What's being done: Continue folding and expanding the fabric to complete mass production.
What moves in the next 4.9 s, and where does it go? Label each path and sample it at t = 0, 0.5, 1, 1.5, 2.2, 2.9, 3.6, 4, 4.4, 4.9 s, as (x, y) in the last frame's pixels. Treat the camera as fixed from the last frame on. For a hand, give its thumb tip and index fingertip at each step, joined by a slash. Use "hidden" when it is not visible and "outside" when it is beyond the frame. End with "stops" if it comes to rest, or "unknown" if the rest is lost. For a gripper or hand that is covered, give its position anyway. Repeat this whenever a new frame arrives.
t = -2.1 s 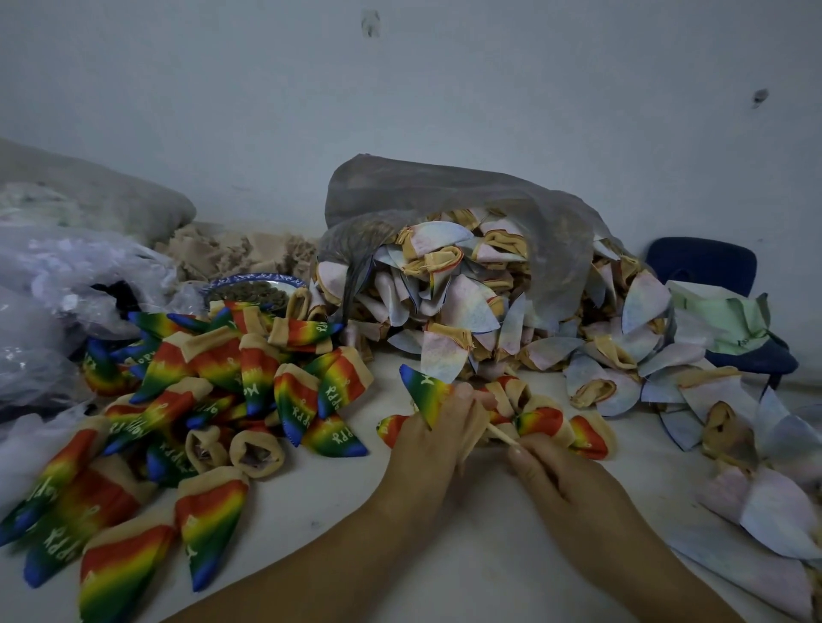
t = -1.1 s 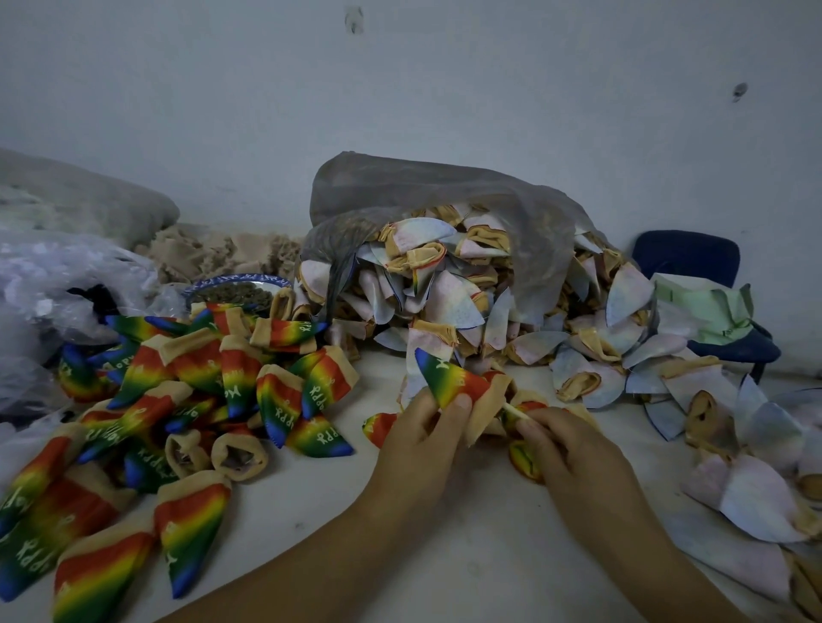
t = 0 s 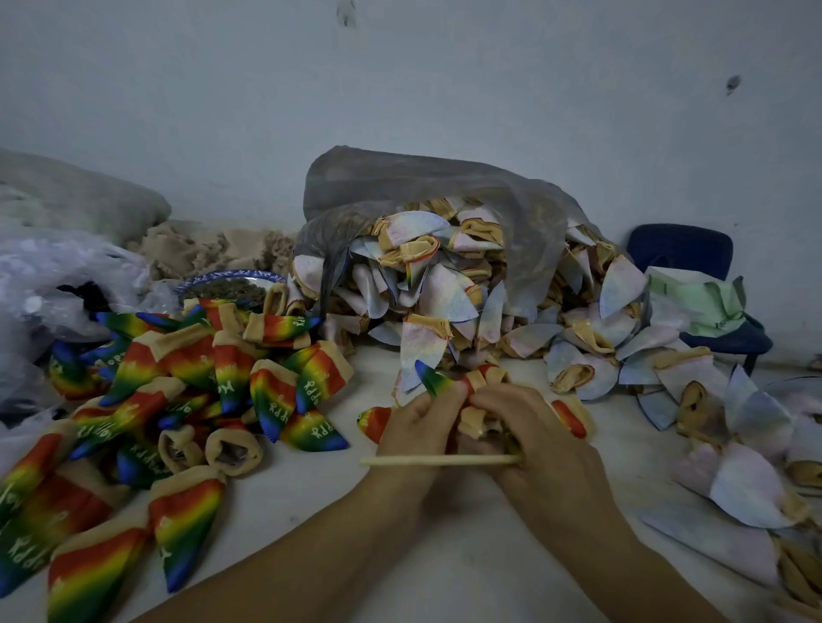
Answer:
wooden stick: (441, 460) (566, 365) (534, 382) (487, 403) (555, 358) (488, 400) (510, 398) (509, 401) (496, 401) (507, 394)
rainbow fabric cone hat: (450, 392) (476, 390) (475, 395) (478, 381) (474, 403) (387, 367) (451, 384) (440, 383) (430, 367) (433, 369)
left hand: (466, 377)/(486, 412) (476, 390)/(484, 401) (466, 393)/(476, 383) (481, 396)/(487, 394) (488, 385)/(493, 382) (377, 347)/(404, 354) (442, 368)/(461, 395) (435, 371)/(455, 389) (434, 368)/(457, 379) (442, 373)/(442, 433)
right hand: (456, 443)/(460, 395) (504, 401)/(489, 399) (493, 414)/(485, 412) (484, 421)/(485, 413) (500, 401)/(486, 422) (527, 418)/(516, 428) (519, 413)/(514, 422) (525, 415)/(512, 420) (514, 424)/(497, 440) (521, 411)/(512, 431)

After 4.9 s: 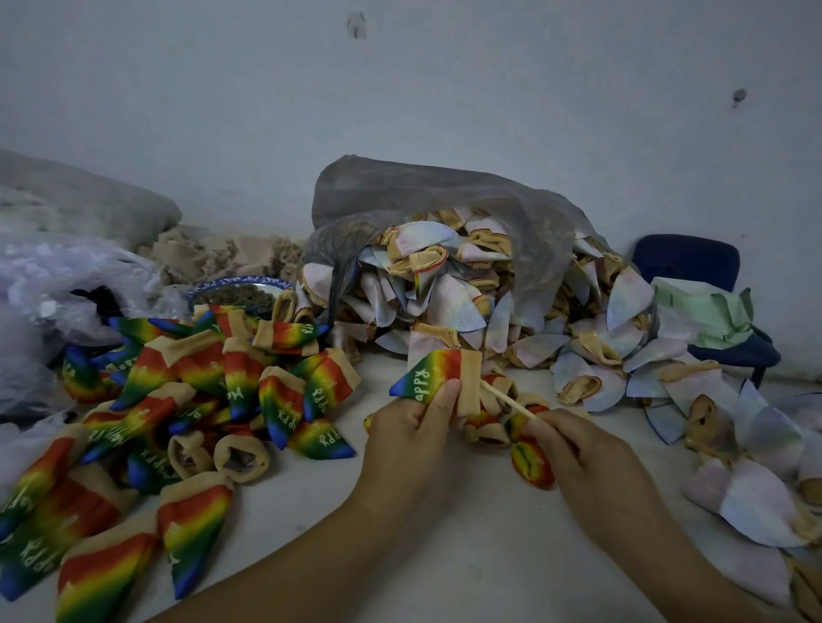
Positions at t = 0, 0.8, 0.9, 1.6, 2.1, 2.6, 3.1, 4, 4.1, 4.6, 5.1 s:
wooden stick: (514, 405) (530, 412) (528, 414) (544, 411) (530, 409) (553, 374) (563, 366) (578, 358) (552, 366) (561, 367) (577, 380)
rainbow fabric cone hat: (441, 379) (470, 398) (469, 398) (475, 404) (466, 392) (367, 383) stops
rainbow fabric cone hat with pale lining: (432, 339) (432, 339) (432, 339) (432, 339) (432, 339) (432, 339) (453, 354) (517, 406) (509, 408) stops
left hand: (450, 383)/(449, 443) (478, 408)/(476, 414) (476, 409)/(475, 421) (484, 410)/(506, 418) (493, 422)/(494, 437) (432, 378)/(439, 362) (433, 357)/(433, 345) (525, 415)/(476, 351) (509, 409)/(484, 363) (503, 412)/(505, 392) (492, 419)/(499, 412)
right hand: (528, 422)/(519, 442) (542, 422)/(523, 419) (539, 419)/(521, 417) (557, 408)/(543, 414) (543, 414)/(526, 416) (582, 401)/(573, 415) (586, 399)/(577, 420) (538, 400)/(542, 417) (523, 408)/(528, 424) (523, 407)/(521, 416) (526, 402)/(522, 418)

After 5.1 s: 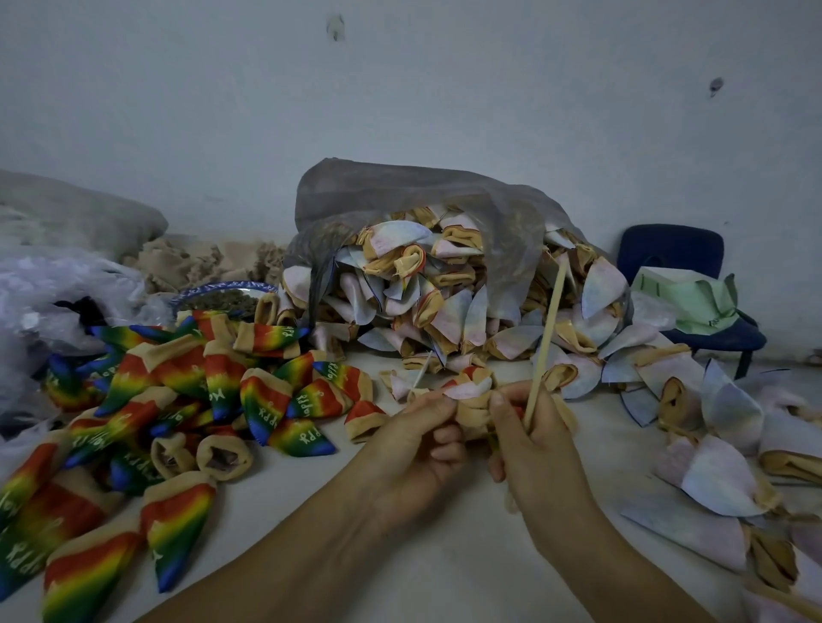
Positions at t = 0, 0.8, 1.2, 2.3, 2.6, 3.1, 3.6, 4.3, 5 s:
wooden stick: (541, 366) (508, 359) (535, 381) (547, 381) (531, 380) (534, 394) (547, 377) (552, 373) (507, 394)
rainbow fabric cone hat with pale lining: (473, 401) (468, 410) (473, 407) (466, 407) (457, 398) (466, 401) (468, 412) (469, 412) (432, 411)
left hand: (462, 407)/(468, 400) (460, 398)/(471, 399) (458, 387)/(483, 386) (460, 382)/(473, 380) (444, 379)/(457, 380) (453, 385)/(465, 370) (456, 398)/(467, 388) (446, 393)/(460, 400) (446, 381)/(449, 379)
right hand: (494, 390)/(490, 405) (489, 389)/(485, 402) (494, 394)/(493, 405) (496, 389)/(494, 405) (475, 397)/(480, 398) (479, 406)/(467, 414) (490, 401)/(473, 405) (497, 400)/(482, 403) (461, 406)/(453, 427)

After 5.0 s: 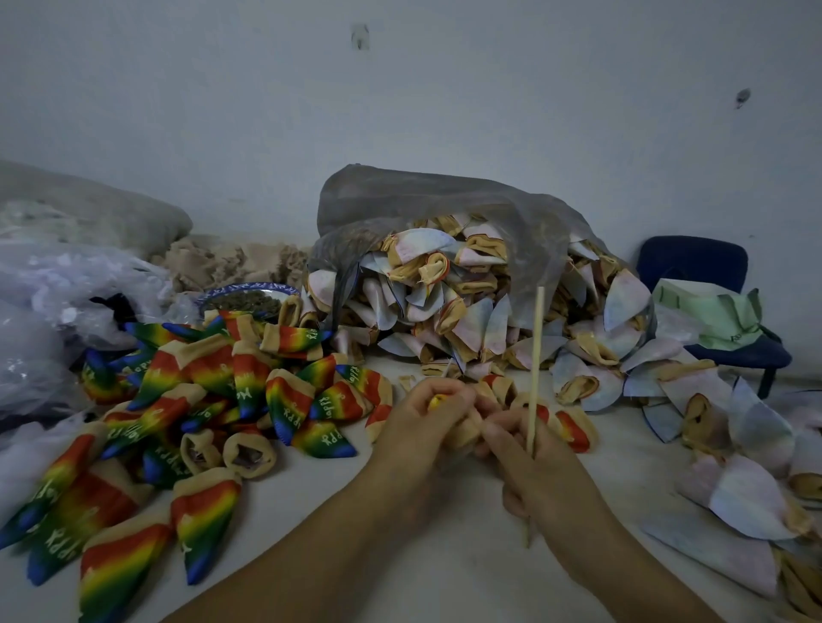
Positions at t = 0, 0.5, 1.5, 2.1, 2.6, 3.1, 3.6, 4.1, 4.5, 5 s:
wooden stick: (533, 405) (451, 424) (439, 445) (450, 438) (474, 441) (469, 436) (471, 432) (498, 439) (481, 444) (491, 439)
rainbow fabric cone hat with pale lining: (457, 419) (386, 390) (413, 409) (411, 391) (414, 388) (410, 385) (422, 386) (424, 403) (415, 409) (417, 406)
left hand: (471, 389)/(473, 387) (381, 346)/(406, 359) (411, 364)/(417, 401) (387, 348)/(426, 368) (438, 370)/(430, 387) (408, 362)/(422, 449) (447, 372)/(436, 454) (456, 390)/(451, 479) (465, 395)/(434, 493) (467, 395)/(438, 476)
right hand: (487, 414)/(477, 436) (486, 445)/(477, 454) (451, 462)/(441, 471) (467, 456)/(458, 473) (472, 454)/(478, 473) (476, 454)/(477, 475) (472, 447)/(457, 449) (517, 451)/(509, 457) (487, 462)/(470, 468) (506, 454)/(485, 445)

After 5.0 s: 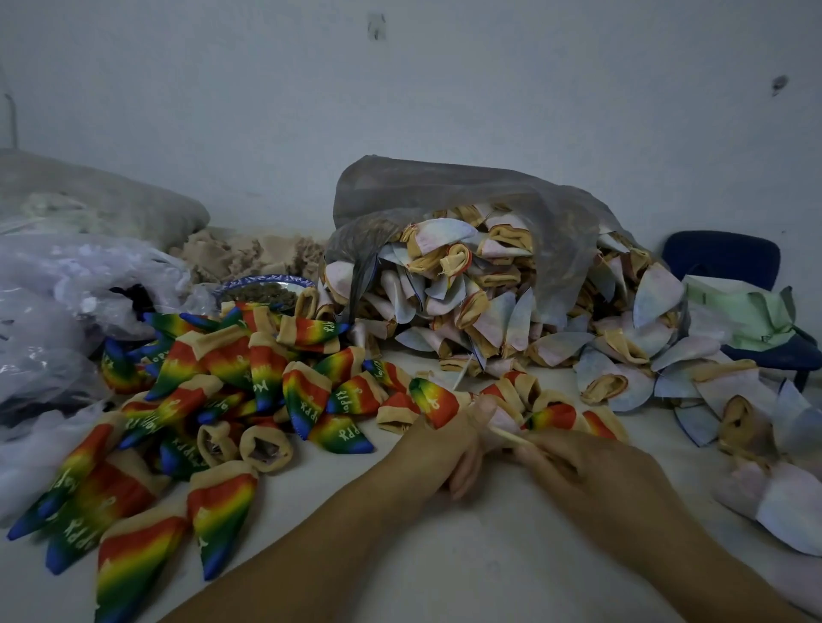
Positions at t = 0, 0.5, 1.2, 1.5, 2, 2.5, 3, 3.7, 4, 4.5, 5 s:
wooden stick: (516, 439) (511, 439) (529, 406) (507, 429) (488, 435) (469, 441) (483, 437) (480, 448) (491, 431) (508, 422) (503, 426)
rainbow fabric cone hat with pale lining: (438, 403) (435, 394) (482, 359) (453, 398) (432, 400) (422, 421) (442, 416) (439, 405) (443, 407) (459, 388) (460, 383)
left hand: (491, 392)/(460, 478) (516, 431)/(472, 505) (487, 384)/(471, 393) (434, 346)/(469, 363) (435, 371)/(448, 354) (433, 359)/(442, 351) (451, 366)/(482, 387) (456, 364)/(461, 422) (464, 368)/(483, 403) (447, 366)/(470, 368) (456, 365)/(464, 396)
right hand: (534, 457)/(509, 446) (503, 444)/(494, 460) (536, 432)/(525, 444) (532, 453)/(508, 448) (500, 445)/(488, 422) (486, 491)/(487, 471) (493, 454)/(487, 451) (479, 450)/(454, 453) (497, 441)/(480, 445) (523, 442)/(508, 443) (508, 442)/(488, 456)

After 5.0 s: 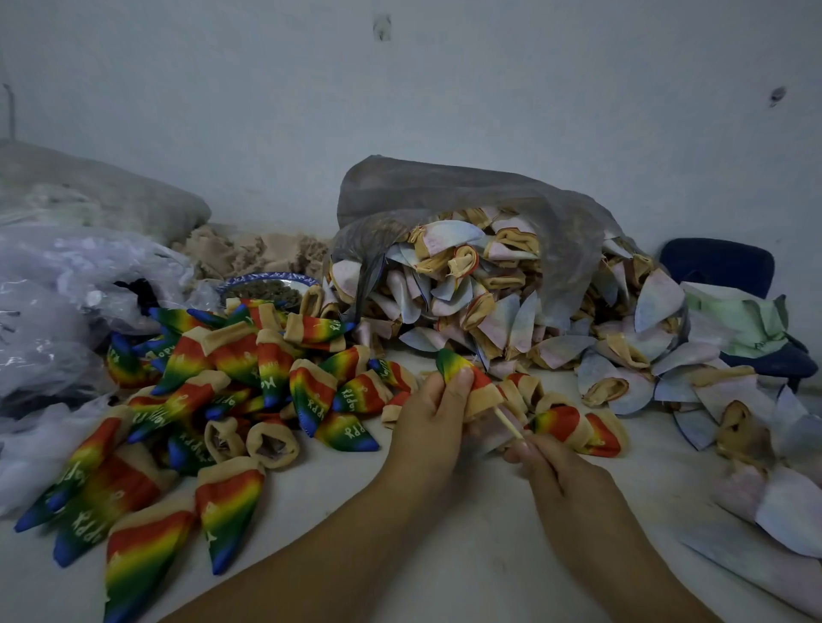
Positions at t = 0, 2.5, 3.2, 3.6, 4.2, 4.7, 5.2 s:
wooden stick: (511, 426) (495, 445) (496, 448) (521, 442) (502, 437) (516, 418) (546, 435)
rainbow fabric cone hat with pale lining: (469, 384) (456, 410) (459, 406) (462, 419) (458, 408) (451, 396) (472, 418)
left hand: (466, 366)/(472, 397) (455, 358)/(463, 412) (473, 370)/(473, 425) (463, 379)/(456, 393) (447, 376)/(466, 397) (456, 372)/(502, 432) (495, 393)/(519, 448)
right hand: (515, 443)/(496, 456) (502, 444)/(489, 471) (499, 447)/(491, 485) (535, 452)/(511, 464) (504, 441)/(495, 469) (532, 427)/(532, 456) (576, 448)/(560, 463)

